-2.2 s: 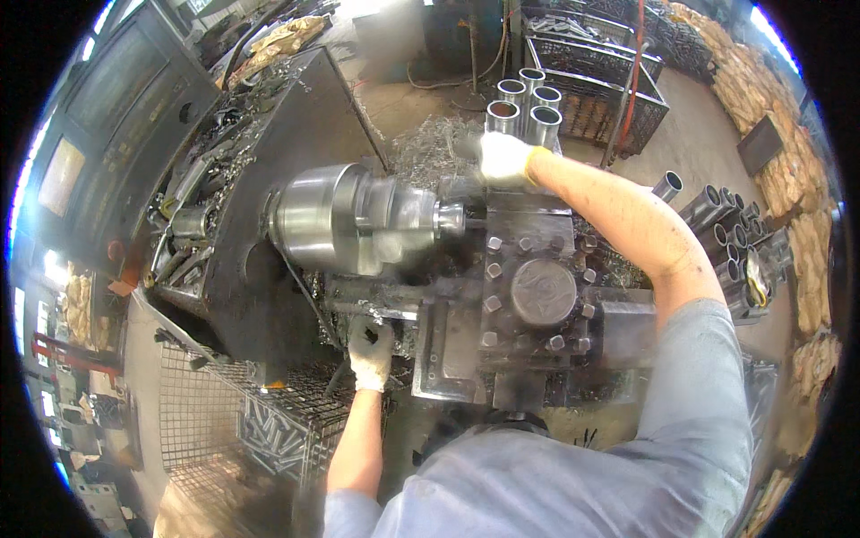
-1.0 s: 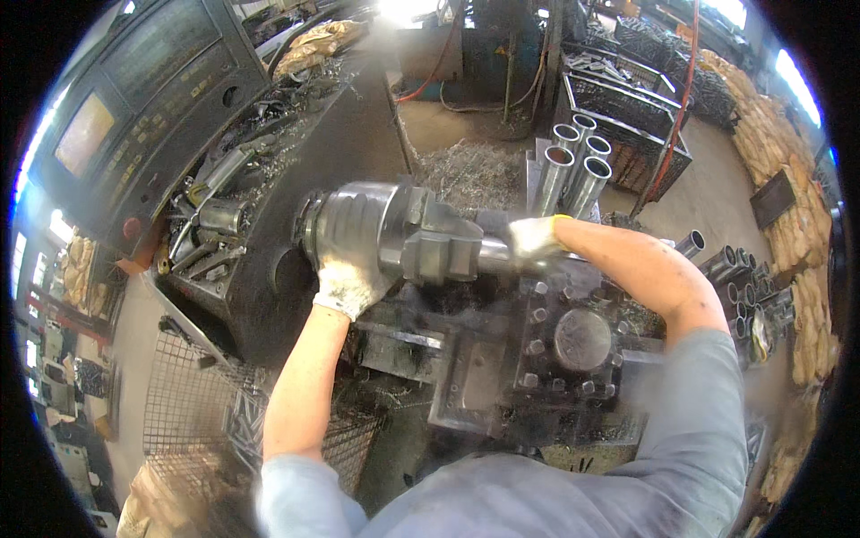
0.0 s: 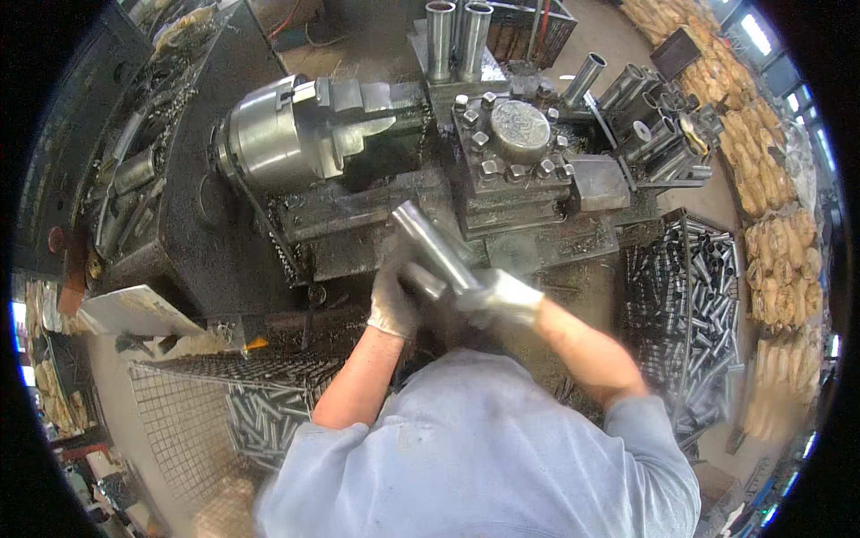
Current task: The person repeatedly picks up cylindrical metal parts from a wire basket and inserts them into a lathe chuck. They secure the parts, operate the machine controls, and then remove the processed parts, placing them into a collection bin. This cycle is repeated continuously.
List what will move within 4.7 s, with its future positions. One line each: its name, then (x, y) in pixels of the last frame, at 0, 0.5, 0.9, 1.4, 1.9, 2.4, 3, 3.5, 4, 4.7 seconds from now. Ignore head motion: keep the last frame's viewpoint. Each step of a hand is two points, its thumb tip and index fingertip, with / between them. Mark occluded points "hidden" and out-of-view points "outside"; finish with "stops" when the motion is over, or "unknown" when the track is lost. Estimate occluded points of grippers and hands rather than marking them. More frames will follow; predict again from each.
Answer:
flared steel tube: (438, 250) (533, 232) stops
flared steel tube: (473, 39) (473, 39) (473, 39) (404, 52) (374, 276) (478, 223) (411, 107) (398, 101) (408, 98) (408, 98)
steel split sleeve half: (423, 280) (397, 263) (388, 272) (334, 188) (357, 284) hidden hidden hidden hidden hidden
steel split sleeve half: (445, 193) (442, 249) (442, 249) (442, 249) (436, 236) hidden hidden hidden hidden hidden
left hand: (404, 252)/(419, 244) (354, 230)/(403, 225) (350, 248)/(383, 233) (387, 203)/(319, 156) (321, 242)/(364, 237) (422, 173)/(423, 161) (363, 291)/(359, 280) (244, 373)/(258, 370) (206, 356)/(190, 360) (132, 211)/(102, 200)
right hand: (458, 311)/(458, 295) (514, 264)/(517, 249) (500, 34)/(495, 18) (440, 86)/(441, 64) (439, 257)/(440, 232) (464, 287)/(461, 197) (439, 127)/(428, 106) (415, 125)/(407, 111) (582, 84)/(583, 65) (607, 258)/(607, 245)

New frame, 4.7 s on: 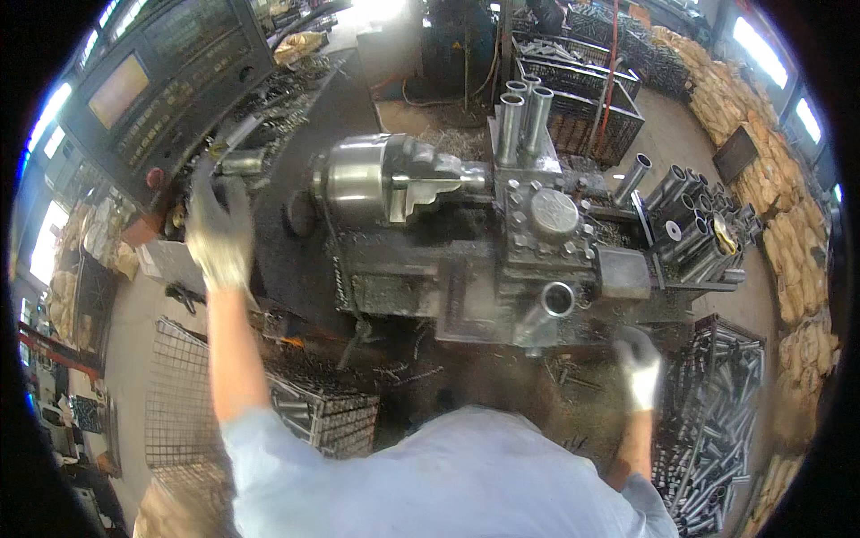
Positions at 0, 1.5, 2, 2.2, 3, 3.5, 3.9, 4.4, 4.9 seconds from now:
flared steel tube: (544, 312) outside outside stops
left hand: (239, 190)/(217, 170) outside outside outside unknown
right hand: (619, 343)/(622, 332) outside unknown

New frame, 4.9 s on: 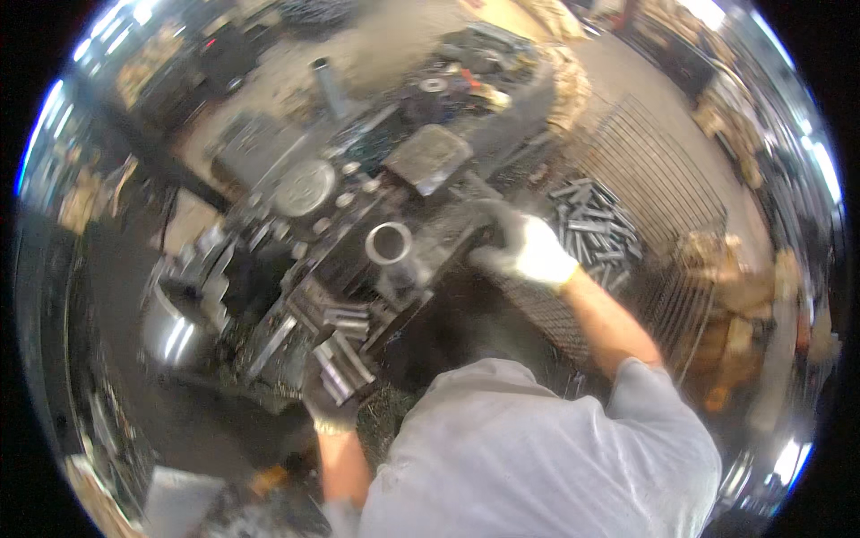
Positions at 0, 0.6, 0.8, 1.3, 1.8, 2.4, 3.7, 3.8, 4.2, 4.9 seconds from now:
flared steel tube: (394, 258) (310, 385) (290, 374) (222, 199) (253, 227) (229, 237) hidden hidden hidden hidden
steel split sleeve half: (343, 366) (309, 388) (290, 381) (219, 228) hidden hidden hidden hidden hidden hidden
steel split sleeve half: (347, 323) (311, 313) (277, 351) (192, 225) hidden hidden hidden hidden hidden hidden
left hand: (304, 355)/(325, 337) (287, 368)/(304, 357) (257, 370)/(273, 343) (288, 318)/(269, 311) (299, 495)/(300, 482) (286, 493)/(285, 494) (668, 439)/(670, 431) (689, 406)/(684, 399) (661, 452)/(668, 444) outside
right hand: (489, 254)/(487, 210) (355, 326)/(347, 302) (315, 351)/(317, 325) (256, 172)/(223, 165) (283, 225)/(276, 207) (242, 179)/(233, 161) (448, 496)/(445, 496) (456, 506)/(449, 504) (473, 521)/(469, 519) outside

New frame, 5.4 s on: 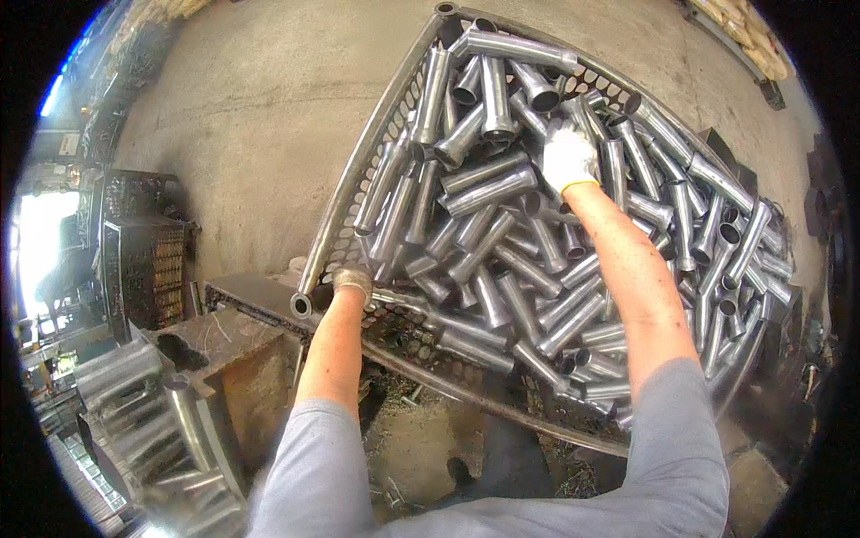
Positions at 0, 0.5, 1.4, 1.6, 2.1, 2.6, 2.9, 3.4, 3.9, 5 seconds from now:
flared steel tube: (396, 299) (393, 365) outside outside outside stops
flared steel tube: (578, 124) (561, 287) outside outside stops
left hand: (362, 283)/(359, 254) (395, 402)/(368, 384) outside outside outside outside outside outside outside outside
right hand: (556, 136)/(558, 138) (546, 316)/(556, 280) outside outside outside outside outside outside outside outside

